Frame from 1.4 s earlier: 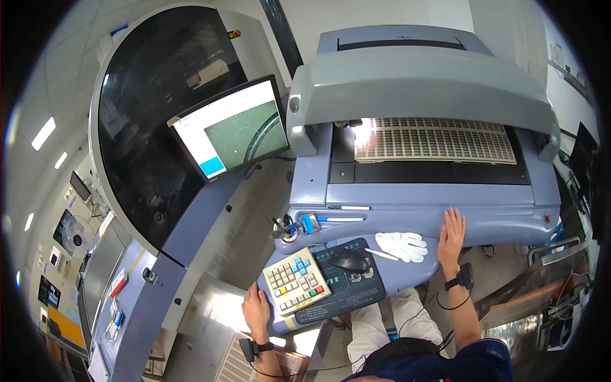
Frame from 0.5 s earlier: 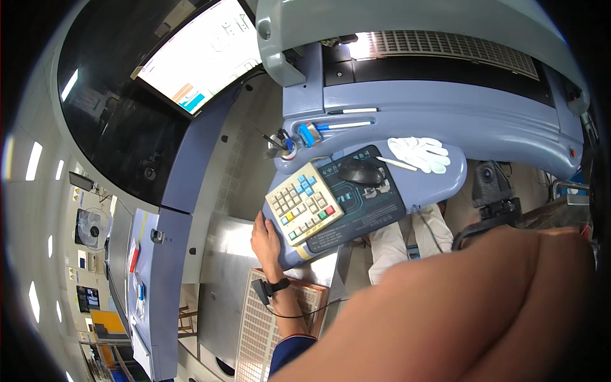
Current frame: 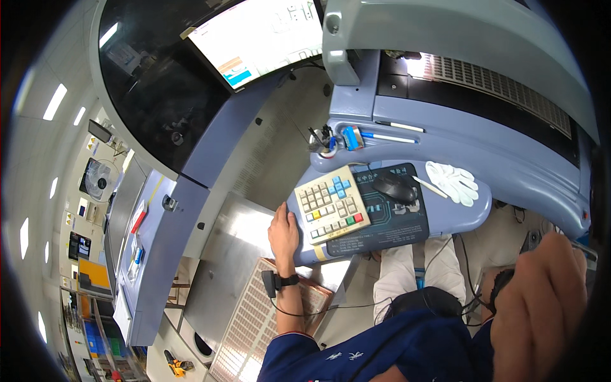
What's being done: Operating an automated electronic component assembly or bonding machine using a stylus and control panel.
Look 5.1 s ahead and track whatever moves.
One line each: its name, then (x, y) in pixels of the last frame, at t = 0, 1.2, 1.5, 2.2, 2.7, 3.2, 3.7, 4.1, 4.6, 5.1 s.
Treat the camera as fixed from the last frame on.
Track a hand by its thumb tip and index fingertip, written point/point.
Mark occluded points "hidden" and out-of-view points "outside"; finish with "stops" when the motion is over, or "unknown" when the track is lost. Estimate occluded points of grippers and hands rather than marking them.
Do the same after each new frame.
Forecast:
white pen-shaped stylus: (431, 187) (432, 178) (430, 179) (450, 74) (435, 63) stops

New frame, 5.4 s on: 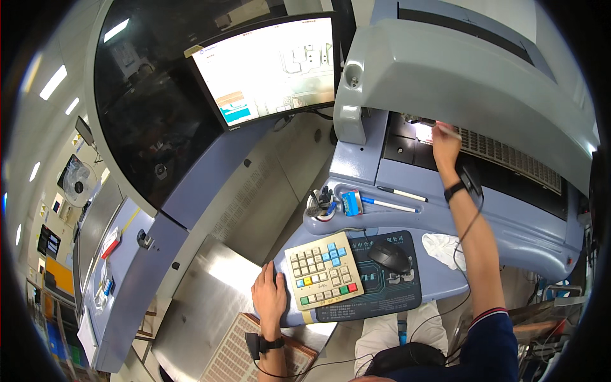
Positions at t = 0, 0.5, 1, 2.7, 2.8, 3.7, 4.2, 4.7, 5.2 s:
white pen-shaped stylus: (447, 131) (430, 257) (426, 260) (451, 75) (446, 77) (439, 78) stops
right hand: (431, 133)/(432, 135) (422, 250)/(416, 246) (423, 253)/(415, 249) (435, 77)/(439, 76) (435, 76)/(439, 75) (429, 77)/(435, 78) stops

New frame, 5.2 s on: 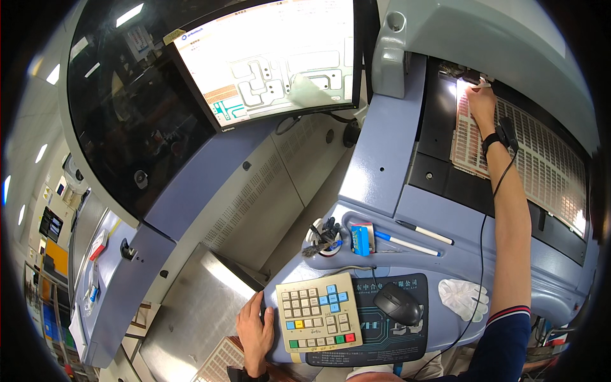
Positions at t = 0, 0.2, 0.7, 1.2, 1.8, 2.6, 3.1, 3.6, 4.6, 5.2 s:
white pen-shaped stylus: (479, 86) (480, 86) (480, 86) (477, 85) (488, 86) (443, 300) (448, 315) (451, 312) (502, 235) hidden
right hand: (469, 85)/(473, 86) (468, 85)/(473, 89) (468, 86)/(473, 90) (468, 86)/(473, 85) (472, 83)/(475, 87) (438, 298)/(434, 289) (437, 314)/(443, 310) (441, 310)/(445, 306) (481, 226)/(482, 217) (481, 160)/(489, 148)

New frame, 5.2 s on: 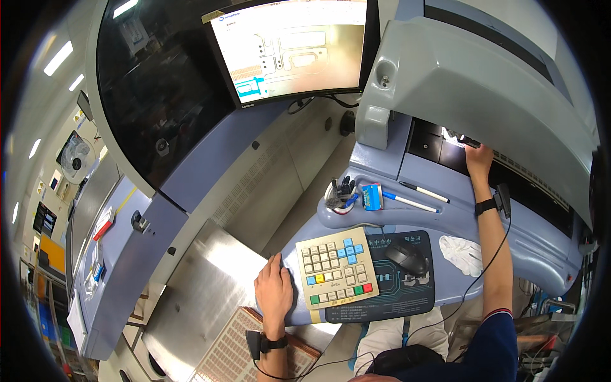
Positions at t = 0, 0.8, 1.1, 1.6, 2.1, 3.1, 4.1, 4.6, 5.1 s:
right hand: (468, 140)/(475, 130) (464, 142)/(467, 135) stops

